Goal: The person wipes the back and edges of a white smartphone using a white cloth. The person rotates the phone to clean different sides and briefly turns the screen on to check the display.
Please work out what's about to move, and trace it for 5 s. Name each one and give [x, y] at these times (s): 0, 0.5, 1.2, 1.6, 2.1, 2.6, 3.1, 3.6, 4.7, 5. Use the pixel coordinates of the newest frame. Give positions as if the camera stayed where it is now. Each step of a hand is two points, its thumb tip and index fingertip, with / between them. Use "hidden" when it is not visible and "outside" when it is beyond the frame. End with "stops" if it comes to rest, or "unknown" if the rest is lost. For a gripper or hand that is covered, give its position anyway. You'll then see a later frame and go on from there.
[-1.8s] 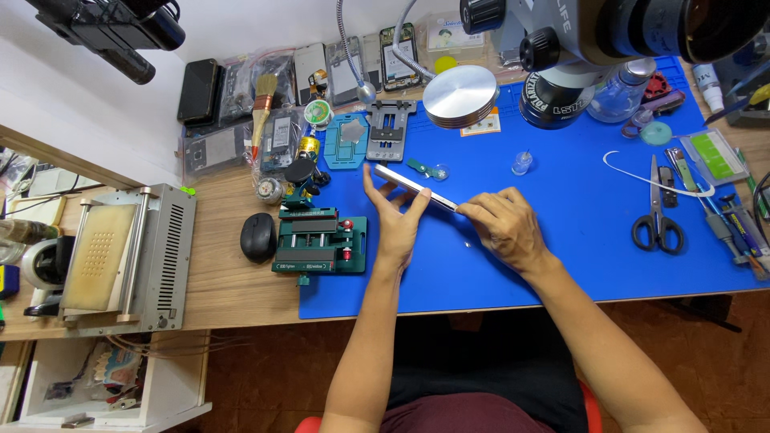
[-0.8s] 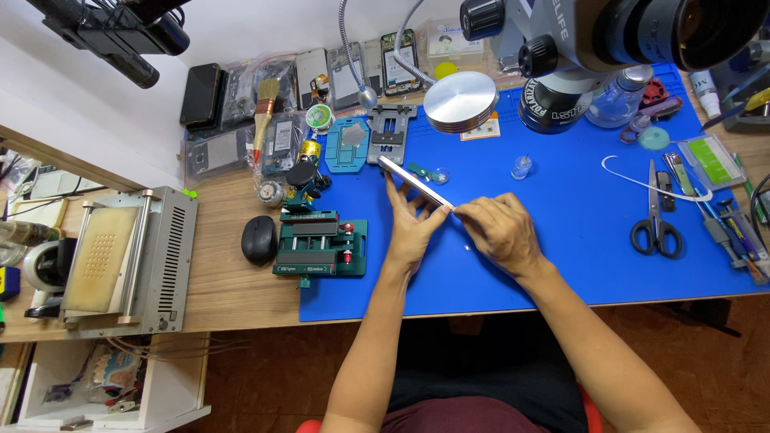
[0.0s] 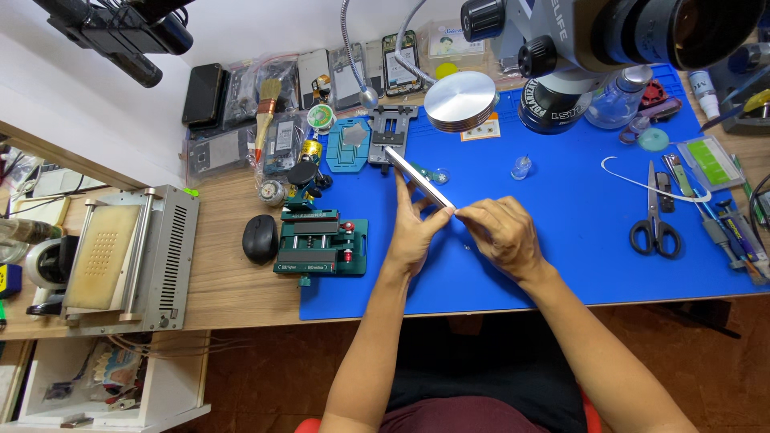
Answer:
white smartphone: [420, 179] [426, 187] [459, 190] [456, 195] [446, 201] [431, 200] [435, 189] [438, 187] [446, 197] [444, 195]
flat white oblong pry tool: hidden [520, 211] [542, 210] [542, 210] [542, 210] [542, 210] [542, 210] [542, 210] [542, 210] [523, 211]
left hand: [458, 217]/[394, 173] [451, 239]/[411, 171] [408, 218]/[404, 182] [408, 219]/[405, 174] [403, 210]/[402, 181] [410, 199]/[393, 172] [427, 195]/[412, 172] [444, 199]/[426, 185] [422, 196]/[414, 193] [417, 191]/[411, 188]
right hand: [461, 219]/[458, 219] [479, 214]/[482, 181] [474, 203]/[503, 173] [469, 224]/[508, 183] [455, 214]/[475, 194] [451, 202]/[442, 196] [443, 197]/[440, 200] [453, 196]/[450, 201] [490, 198]/[486, 192] [497, 221]/[496, 208]

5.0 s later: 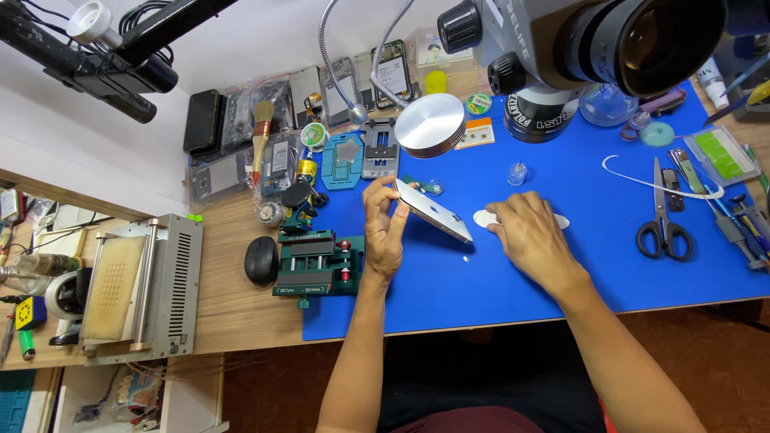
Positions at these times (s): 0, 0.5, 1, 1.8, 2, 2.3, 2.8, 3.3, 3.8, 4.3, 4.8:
flat white oblong pry tool: [520, 220] [485, 209] hidden hidden hidden hidden hidden hidden hidden [568, 278] [486, 208]
left hand: [405, 209]/[400, 206] [397, 210]/[395, 207] [403, 215]/[400, 211] [410, 218]/[407, 215] [412, 220]/[408, 216] [414, 221]/[410, 217] [419, 223]/[414, 217] [429, 226]/[423, 219] [426, 224]/[421, 217] [421, 222]/[416, 216] [438, 240]/[432, 231]
right hand: [494, 231]/[493, 218] [475, 218]/[472, 204] [445, 230]/[450, 232] [435, 226]/[440, 232] [433, 224]/[437, 230] [432, 222]/[435, 230] [438, 226]/[442, 235] [454, 236]/[460, 245] [471, 247]/[480, 255] [485, 256]/[496, 262] [480, 217]/[478, 202]

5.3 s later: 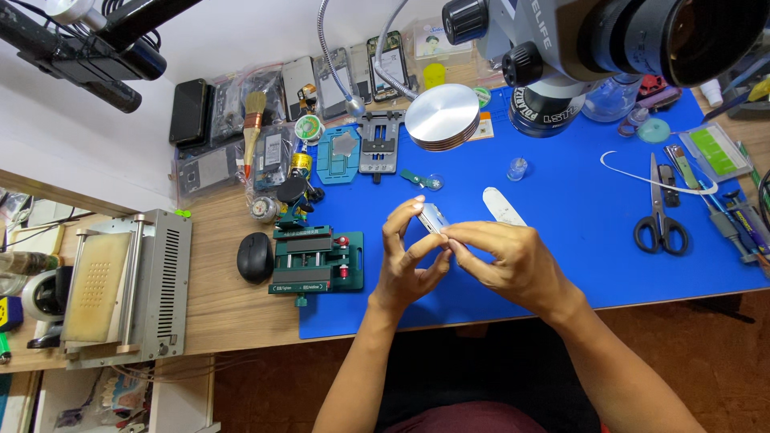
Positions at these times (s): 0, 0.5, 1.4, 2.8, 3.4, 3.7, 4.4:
white smartphone: [434, 223] [445, 230] [467, 243] [452, 241] [443, 230] [440, 233] [436, 217]
left hand: [452, 253]/[448, 243] [465, 266]/[423, 214] [472, 283]/[455, 212] [470, 270]/[438, 223] [463, 258]/[427, 214] [468, 271]/[437, 235] [457, 266]/[467, 260]
right hand: [455, 247]/[443, 246] [455, 264]/[454, 219] [467, 290]/[471, 230] [474, 273]/[465, 254] [476, 251]/[469, 238] [489, 230]/[473, 256] [455, 256]/[434, 224]

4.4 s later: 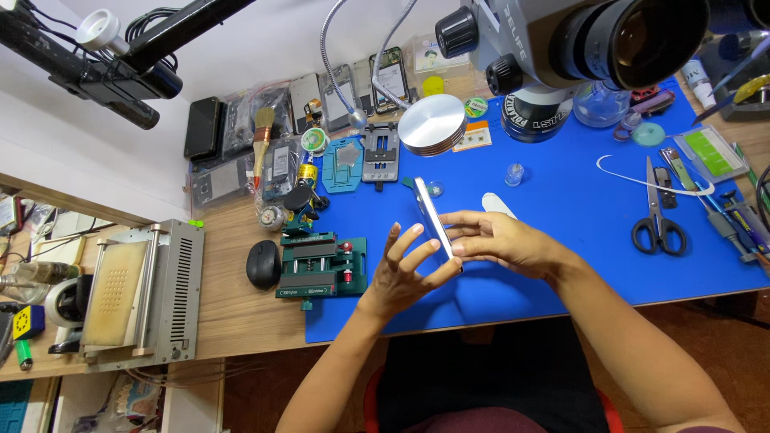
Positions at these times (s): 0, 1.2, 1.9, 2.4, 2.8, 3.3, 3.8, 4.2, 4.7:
white smartphone: [434, 220] [430, 179] [424, 177] [415, 174] [415, 175] [416, 167] [413, 169] [418, 172] [423, 173]
left hand: [456, 267]/[464, 260] [451, 207]/[436, 169] [450, 199]/[439, 174] [437, 192]/[432, 169] [422, 186]/[433, 171] [415, 179]/[436, 167] [415, 183]/[432, 165] [413, 182]/[438, 171] [405, 179]/[438, 170]
right hand: [453, 256]/[434, 227] [448, 215]/[442, 182] [449, 204]/[453, 192] [451, 202]/[448, 195] [452, 195]/[446, 190] [455, 191]/[451, 186] [457, 186]/[455, 182] [458, 185]/[458, 180] [464, 183]/[463, 176]

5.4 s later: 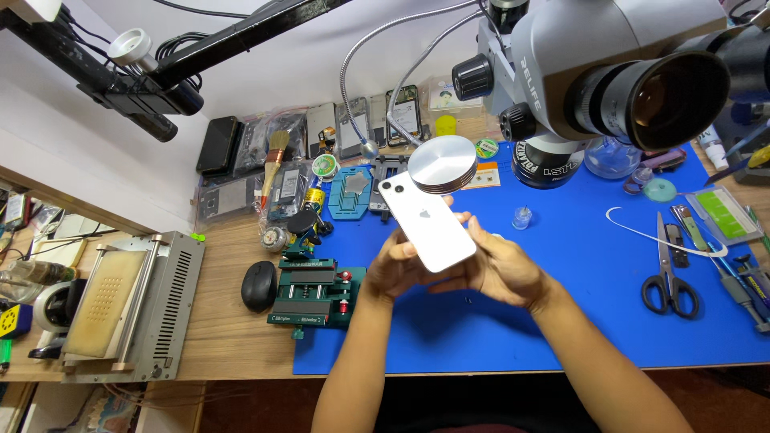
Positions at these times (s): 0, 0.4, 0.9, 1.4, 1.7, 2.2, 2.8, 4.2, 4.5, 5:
white smartphone: [427, 221] [441, 219] [437, 215] [436, 219] [435, 220] [436, 221] [444, 218] [440, 228] stops
left hand: [419, 258]/[449, 205] [422, 235]/[410, 183] [442, 242]/[416, 190] [444, 246]/[417, 191] [443, 250]/[417, 195] [445, 250]/[416, 196] [451, 235]/[413, 191] [446, 240]/[414, 200] [443, 237]/[418, 198] [425, 220]/[416, 202]
right hand: [474, 219]/[425, 245] [457, 240]/[444, 211] [444, 265]/[444, 217] [442, 271]/[443, 219] [442, 269]/[441, 222] [449, 268]/[442, 222] [461, 264]/[452, 223] [457, 272]/[449, 230] [461, 267]/[452, 227] [464, 272]/[454, 231]

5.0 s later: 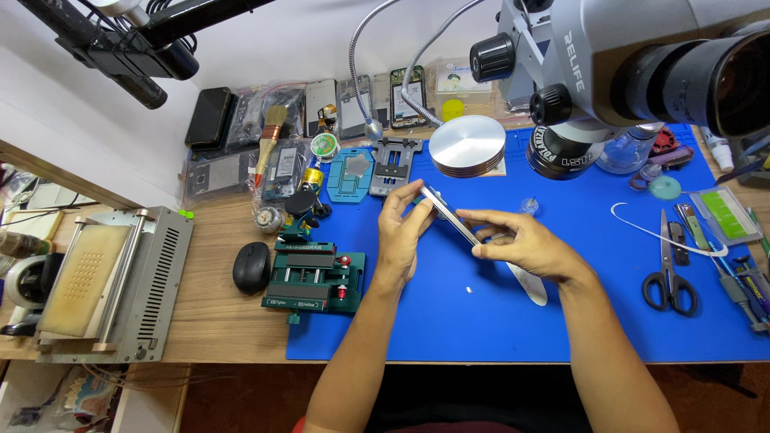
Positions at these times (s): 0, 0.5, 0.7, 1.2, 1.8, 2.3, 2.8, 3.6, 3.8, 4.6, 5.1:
white smartphone: [451, 216] [451, 218] [451, 218] [449, 218] [451, 215] [455, 216] [447, 217] [448, 199] [446, 203] [435, 226] [445, 233]
flat white oblong pry tool: [526, 280] [526, 280] [526, 280] [526, 280] [526, 280] [526, 280] [526, 280] [526, 280] [526, 280] [519, 242] [516, 229]
left hand: [432, 206]/[421, 187] [428, 211]/[421, 191] [427, 211]/[420, 191] [425, 215]/[418, 195] [423, 212]/[412, 205] [430, 206]/[413, 203] [415, 203]/[399, 203] [411, 205]/[390, 208] [403, 208]/[389, 215] [396, 228]/[387, 236] [404, 231]/[394, 240]
right hand: [469, 261]/[460, 219] [474, 261]/[463, 220] [475, 260]/[463, 220] [474, 257]/[463, 222] [479, 245]/[469, 220] [484, 240]/[467, 218] [484, 227]/[468, 219] [501, 200]/[471, 195] [497, 202]/[466, 198] [485, 219]/[473, 217] [508, 256]/[514, 235]

